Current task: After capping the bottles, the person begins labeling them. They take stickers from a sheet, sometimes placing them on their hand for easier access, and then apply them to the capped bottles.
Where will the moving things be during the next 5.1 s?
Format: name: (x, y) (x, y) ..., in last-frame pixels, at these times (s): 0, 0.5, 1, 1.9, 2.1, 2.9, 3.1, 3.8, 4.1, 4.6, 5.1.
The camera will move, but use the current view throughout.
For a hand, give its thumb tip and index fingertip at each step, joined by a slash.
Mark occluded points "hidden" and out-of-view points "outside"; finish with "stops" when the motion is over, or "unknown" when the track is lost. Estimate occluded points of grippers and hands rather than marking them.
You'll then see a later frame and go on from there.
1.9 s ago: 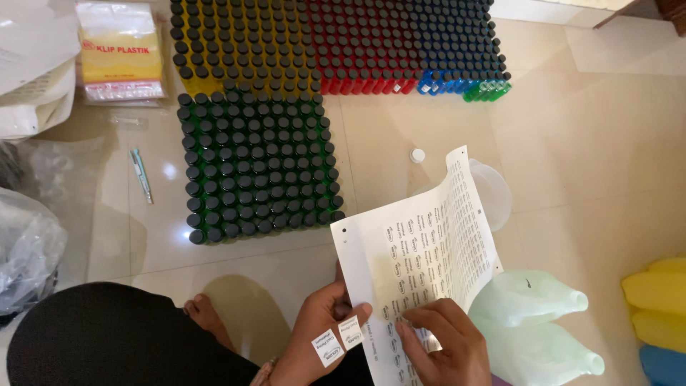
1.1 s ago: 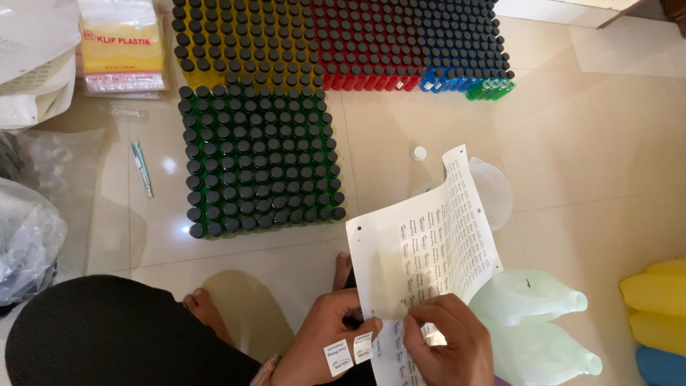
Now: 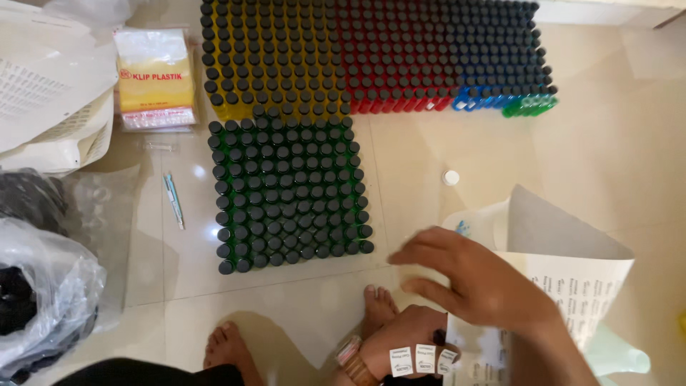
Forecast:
white printed sticker sheet: (541, 295) (482, 189) (429, 230) (330, 222) stops
small white label sticker: (447, 361) (437, 280) (411, 288) (273, 181) (264, 184) (268, 199) (275, 191) (243, 172) (245, 158) (286, 162) (288, 175)
small white label sticker: (426, 358) (418, 286) (400, 295) (251, 194) (242, 199) (243, 211) (250, 197) (236, 198) (239, 184) (272, 182) (285, 190)
small white label sticker: (401, 361) (395, 296) (386, 304) (232, 214) (222, 221) (221, 231) (226, 212) (230, 220) (233, 207) (258, 203) (265, 208)
small green bottle with black cap: hidden hidden hidden hidden hidden (332, 236) (317, 187) (269, 168) (272, 156) (306, 165) (297, 160)
left hand: (461, 341)/(445, 351) (451, 268)/(452, 257) (416, 272)/(417, 266) (295, 163)/(292, 152) (289, 167)/(288, 157) (295, 182)/(293, 155) (311, 176)/(306, 133) (252, 130)/(299, 142) (249, 121)/(295, 141) (302, 135)/(317, 137) (312, 157)/(320, 166)
right hand: (412, 282)/(395, 259) (569, 229)/(570, 240) (491, 239)/(483, 219) (350, 258)/(344, 245) (342, 252)/(343, 250) (340, 237)/(342, 229) (327, 185)/(325, 163) (271, 120)/(265, 117) (280, 127)/(272, 110) (283, 136)/(266, 118) (281, 168)/(279, 168)

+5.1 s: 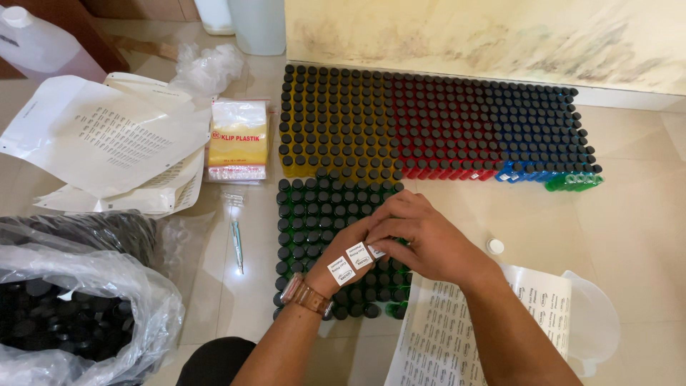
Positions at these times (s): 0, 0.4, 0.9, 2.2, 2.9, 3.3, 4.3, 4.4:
small white label sticker: (375, 249) (395, 206) (387, 206) (365, 215) stops
small white label sticker: (359, 255) (326, 245) (316, 241) (315, 237) (318, 238) stops
small white label sticker: (341, 270) (314, 264) (306, 262) (306, 260) (310, 261) stops
small green bottle with black cap: (370, 228) (365, 224) (357, 207) stops
left hand: (386, 228)/(391, 235) (365, 212)/(373, 199) (343, 196)/(361, 176) (347, 196)/(356, 172) (350, 195)/(356, 172) (347, 195)/(351, 170) (349, 192)/(359, 170) (350, 194)/(359, 171)
right hand: (370, 242)/(367, 242) (394, 208)/(402, 197) (386, 207)/(392, 196) (367, 213)/(385, 185) (368, 213)/(387, 187) (365, 215)/(373, 199) (369, 212)/(377, 190) (369, 213)/(385, 186)

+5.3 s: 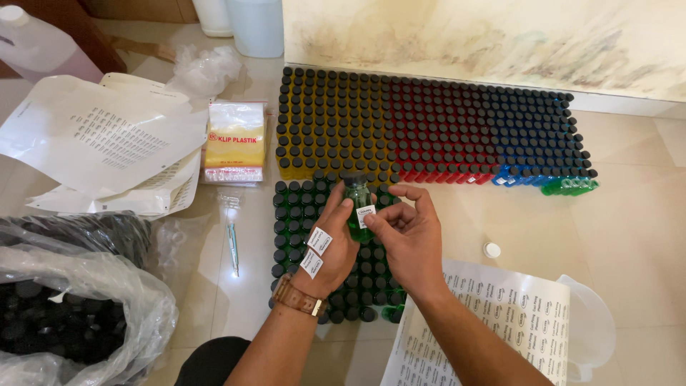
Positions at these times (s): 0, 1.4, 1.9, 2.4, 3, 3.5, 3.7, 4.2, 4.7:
small white label sticker: (366, 217) (373, 222) (385, 254) (437, 273) hidden hidden hidden hidden hidden
small white label sticker: (319, 240) (336, 251) (340, 262) (374, 282) (390, 313) hidden hidden hidden (350, 303)
small white label sticker: (311, 263) (320, 269) (323, 278) (354, 291) (375, 320) (349, 342) (350, 346) (345, 328) (340, 308)
small green bottle with black cap: (360, 209) (371, 211) (385, 239) (446, 263) (442, 297) (386, 316) hidden hidden hidden
left hand: (347, 199)/(356, 176) (367, 208)/(370, 177) (392, 240)/(395, 201) (424, 281)/(428, 231) (418, 304)/(423, 276) (368, 326)/(366, 307) (369, 329)/(365, 311) (365, 310)/(363, 312) (362, 295)/(363, 271)
right hand: (367, 216)/(390, 190) (382, 213)/(396, 189) (401, 225)/(406, 193) (467, 272)/(465, 242) (445, 304)/(444, 281) (392, 323)/(390, 317) (387, 318)/(386, 316) (383, 319)/(384, 314) (372, 324)/(371, 312)

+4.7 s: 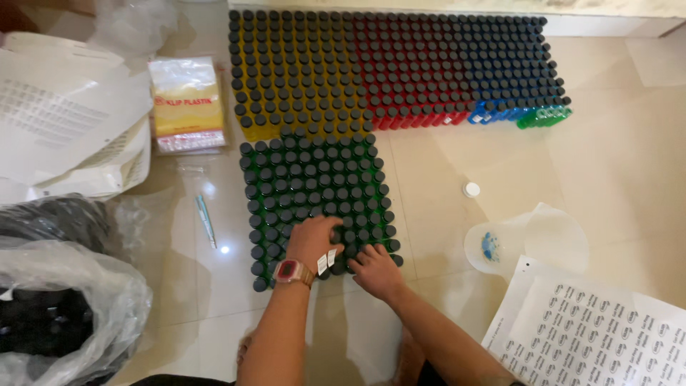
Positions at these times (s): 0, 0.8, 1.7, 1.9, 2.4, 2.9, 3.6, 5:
small white label sticker: (331, 257) (312, 271) (308, 243) (310, 245) (384, 160) (356, 171) (335, 187) (331, 189)
small white label sticker: (322, 264) (285, 283) (305, 247) (305, 245) (277, 247) (265, 246) (272, 252) (278, 244)
small green bottle with black cap: hidden (356, 220) (333, 173) (336, 166) (320, 168) (324, 165) (316, 166) (314, 163)
left hand: (342, 248)/(341, 225) (374, 260)/(358, 186) (352, 198)/(344, 168) (348, 197)/(340, 166) (299, 163)/(326, 146) (311, 164)/(322, 139) (292, 159)/(319, 142) (290, 157)/(308, 138)
right hand: (357, 275)/(355, 264) (370, 220)/(352, 192) (300, 241)/(307, 234) (307, 239)/(310, 238) (381, 170)/(389, 158) (364, 171)/(369, 155) (341, 180)/(346, 180) (334, 182)/(338, 182)

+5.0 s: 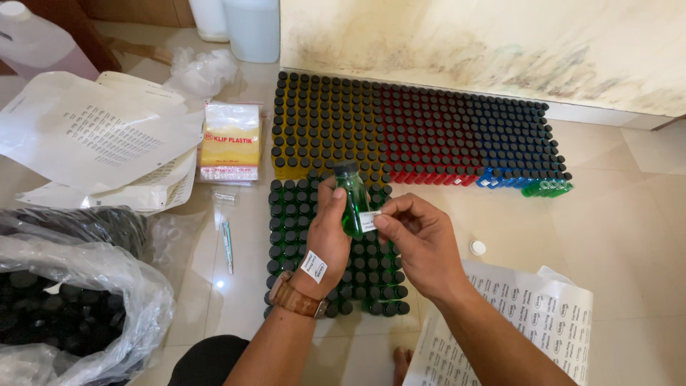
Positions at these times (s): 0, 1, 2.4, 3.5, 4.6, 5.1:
small white label sticker: (314, 266) (317, 269) (319, 269) (352, 322) hidden (296, 329)
small green bottle with black cap: (353, 200) (359, 202) (371, 201) (377, 298) hidden hidden
left hand: (335, 192)/(349, 180) (340, 196)/(352, 182) (346, 205)/(368, 187) (373, 308)/(380, 286) (345, 329)/(349, 300) (314, 310)/(313, 292)
right hand: (374, 215)/(376, 216) (370, 211)/(374, 213) (374, 209)/(387, 193) (432, 256)/(429, 238) (385, 274)/(381, 268) (359, 308)/(358, 307)

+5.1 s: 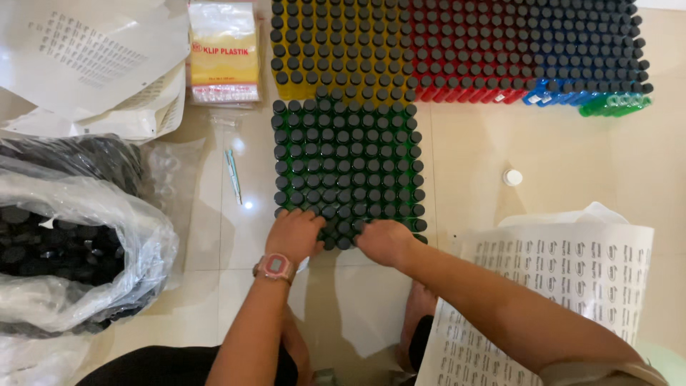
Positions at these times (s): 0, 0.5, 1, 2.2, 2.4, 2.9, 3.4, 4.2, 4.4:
small white label sticker: (303, 264) (315, 272) (308, 251) (324, 230) (310, 246) (303, 235) (421, 125) (377, 155) (372, 154)
small green bottle with black cap: hidden hidden (362, 237) (373, 159) (381, 140) (351, 118) (342, 117) (351, 125) (351, 127)
left hand: (322, 246)/(320, 227) (333, 254)/(335, 232) (341, 248)/(342, 206) (376, 166)/(385, 138) (367, 162)/(375, 139) (367, 138)/(369, 112) (317, 126)/(351, 85) (356, 158)/(329, 95) (360, 161)/(330, 99)
right hand: (369, 245)/(369, 244) (360, 245)/(358, 239) (371, 244)/(369, 227) (331, 232)/(322, 205) (301, 234)/(293, 225) (320, 244)/(322, 237) (415, 149)/(443, 132) (381, 152)/(393, 145) (377, 151)/(400, 101)

